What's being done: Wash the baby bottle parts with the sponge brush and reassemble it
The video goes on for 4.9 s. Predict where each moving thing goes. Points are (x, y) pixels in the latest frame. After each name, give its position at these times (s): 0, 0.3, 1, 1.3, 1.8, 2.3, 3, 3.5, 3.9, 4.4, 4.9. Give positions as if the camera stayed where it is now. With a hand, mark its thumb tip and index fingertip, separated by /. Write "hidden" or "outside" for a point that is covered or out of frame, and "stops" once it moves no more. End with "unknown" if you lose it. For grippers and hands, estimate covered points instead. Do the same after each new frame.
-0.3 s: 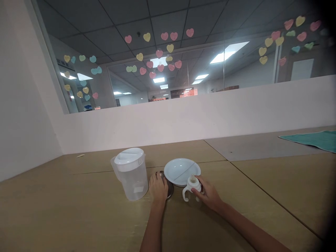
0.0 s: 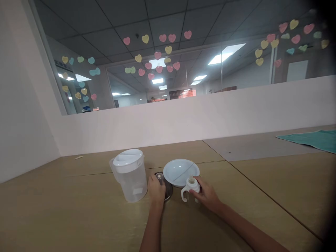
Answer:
clear bottle cap: (160, 178) (178, 175) (189, 179) (190, 182) (190, 181) (191, 179) (193, 182) (202, 185) (199, 170) (192, 173) (178, 175)
left hand: (161, 180)/(154, 170) (180, 180)/(172, 167) (191, 187)/(185, 174) (192, 189)/(187, 175) (191, 190)/(186, 175) (197, 195)/(187, 175) (199, 197)/(187, 175) (200, 198)/(191, 179) stops
right hand: (191, 189)/(191, 180) (188, 192)/(189, 181) (191, 191)/(192, 173) (189, 192)/(190, 187) (190, 192)/(190, 186) (194, 187)/(191, 177) (195, 185)/(193, 178) (202, 193)/(204, 178) (204, 175)/(203, 165) (200, 175)/(198, 165) (196, 185)/(192, 178)

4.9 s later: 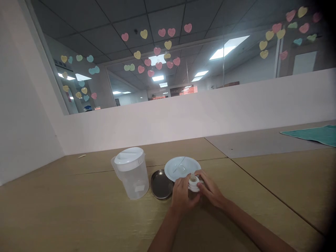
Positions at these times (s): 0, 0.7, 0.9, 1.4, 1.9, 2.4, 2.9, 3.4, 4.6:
white bottle collar ring: (194, 182) (195, 181) (197, 182) (196, 182) (195, 181) (197, 176) (209, 164) (199, 164) (203, 168)
clear silicone nipple: (193, 178) (195, 178) (197, 179) (195, 178) (194, 176) (196, 176) (210, 165) (199, 164) (202, 163)
right hand: (197, 182)/(193, 176) (201, 175)/(197, 165) (207, 171)/(201, 163) (207, 173)/(202, 164) (203, 182)/(196, 174) (196, 182)/(197, 171) (206, 170)/(210, 158) (199, 170)/(198, 158) (200, 169)/(200, 164)

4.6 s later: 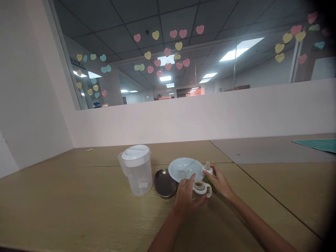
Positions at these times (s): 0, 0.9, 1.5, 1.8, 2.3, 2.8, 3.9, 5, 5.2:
white bottle collar ring: (207, 170) (209, 170) (209, 171) (206, 172) (206, 172) (199, 174) (193, 173) stops
clear pitcher with white lid: (138, 169) (138, 169) (138, 169) (138, 169) (138, 169) (138, 169) (154, 165) (170, 163) (158, 162)
clear silicone nipple: (207, 165) (209, 171) (209, 172) (203, 171) (205, 170) hidden hidden hidden hidden
left hand: (207, 197)/(196, 174) (207, 197)/(196, 174) (205, 196)/(196, 175) (206, 196)/(196, 175) (207, 198)/(196, 175) (151, 169)/(133, 170) (161, 172)/(155, 164) (171, 176)/(160, 168) (165, 171)/(145, 166)
right hand: (205, 171)/(205, 166) (206, 174)/(205, 171) (207, 173)/(208, 173) (204, 175)/(203, 167) (203, 174)/(204, 168) (200, 175)/(200, 171) (203, 181)/(206, 191) stops

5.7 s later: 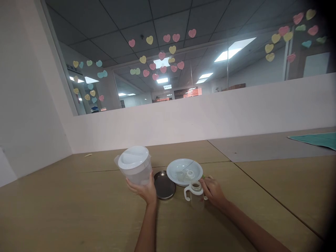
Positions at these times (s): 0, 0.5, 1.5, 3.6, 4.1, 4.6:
yellow sponge brush with green handle: (204, 178) (204, 178) hidden hidden (215, 156) (191, 167)
left hand: (152, 171)/(126, 179) (148, 172)/(124, 181) (181, 181)/(182, 173) (175, 174)/(173, 170) (171, 172)/(173, 175) (174, 174)/(176, 176)
right hand: (201, 180)/(204, 191) (201, 180)/(204, 191) (208, 173)/(207, 173) unknown

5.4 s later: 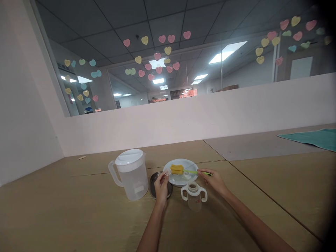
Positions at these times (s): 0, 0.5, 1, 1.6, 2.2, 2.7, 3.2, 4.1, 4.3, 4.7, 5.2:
clear bottle cap: (178, 175) (178, 175) (178, 175) hidden hidden hidden (164, 179) (160, 177) (157, 178) (159, 182) (160, 179)
yellow sponge brush with green handle: (186, 172) (186, 172) (195, 168) (191, 173) (190, 176) (186, 174) (188, 172) (190, 170) (191, 168) (194, 170) (195, 170)
bottle straw with white weight: (168, 172) (163, 173) (158, 176) (157, 181) (155, 187) stops
left hand: (169, 174)/(168, 171) (160, 171)/(161, 168) (160, 174)/(159, 176) (169, 178)/(170, 177) (177, 183)/(177, 181) (182, 184)/(183, 183) (172, 179)/(170, 172) (164, 175)/(160, 170) (160, 177)/(154, 170) (161, 184)/(160, 178) (163, 181)/(167, 174)
right hand: (199, 171)/(197, 171) (199, 171)/(197, 171) (203, 170)/(202, 169) (201, 169)/(200, 174) (203, 167)/(201, 174) (196, 174)/(196, 175) (202, 168)/(201, 171) (207, 165)/(203, 170) (208, 164)/(205, 169) (207, 164)/(205, 169) (210, 163)/(205, 168)

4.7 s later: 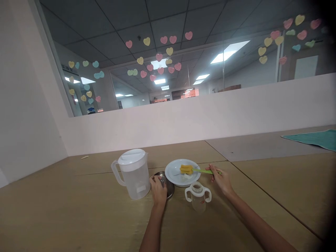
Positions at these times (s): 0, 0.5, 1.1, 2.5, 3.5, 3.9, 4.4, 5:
white bottle collar ring: (188, 176) (188, 176) (188, 176) (188, 176) (181, 178) (178, 179) (176, 179) (165, 177)
left hand: (162, 183)/(161, 178) (165, 181)/(168, 174) (185, 179)/(187, 178) (162, 181)/(165, 180) (169, 177)/(169, 173) (179, 181)/(178, 175) (174, 179)/(175, 177) (162, 178)/(165, 170)
right hand: (209, 164)/(206, 169) (212, 164)/(207, 168) (212, 163)/(207, 170) (215, 162)/(212, 169) (210, 164)/(208, 173) (211, 164)/(208, 172) (214, 163)/(210, 170) (217, 162)/(213, 168)

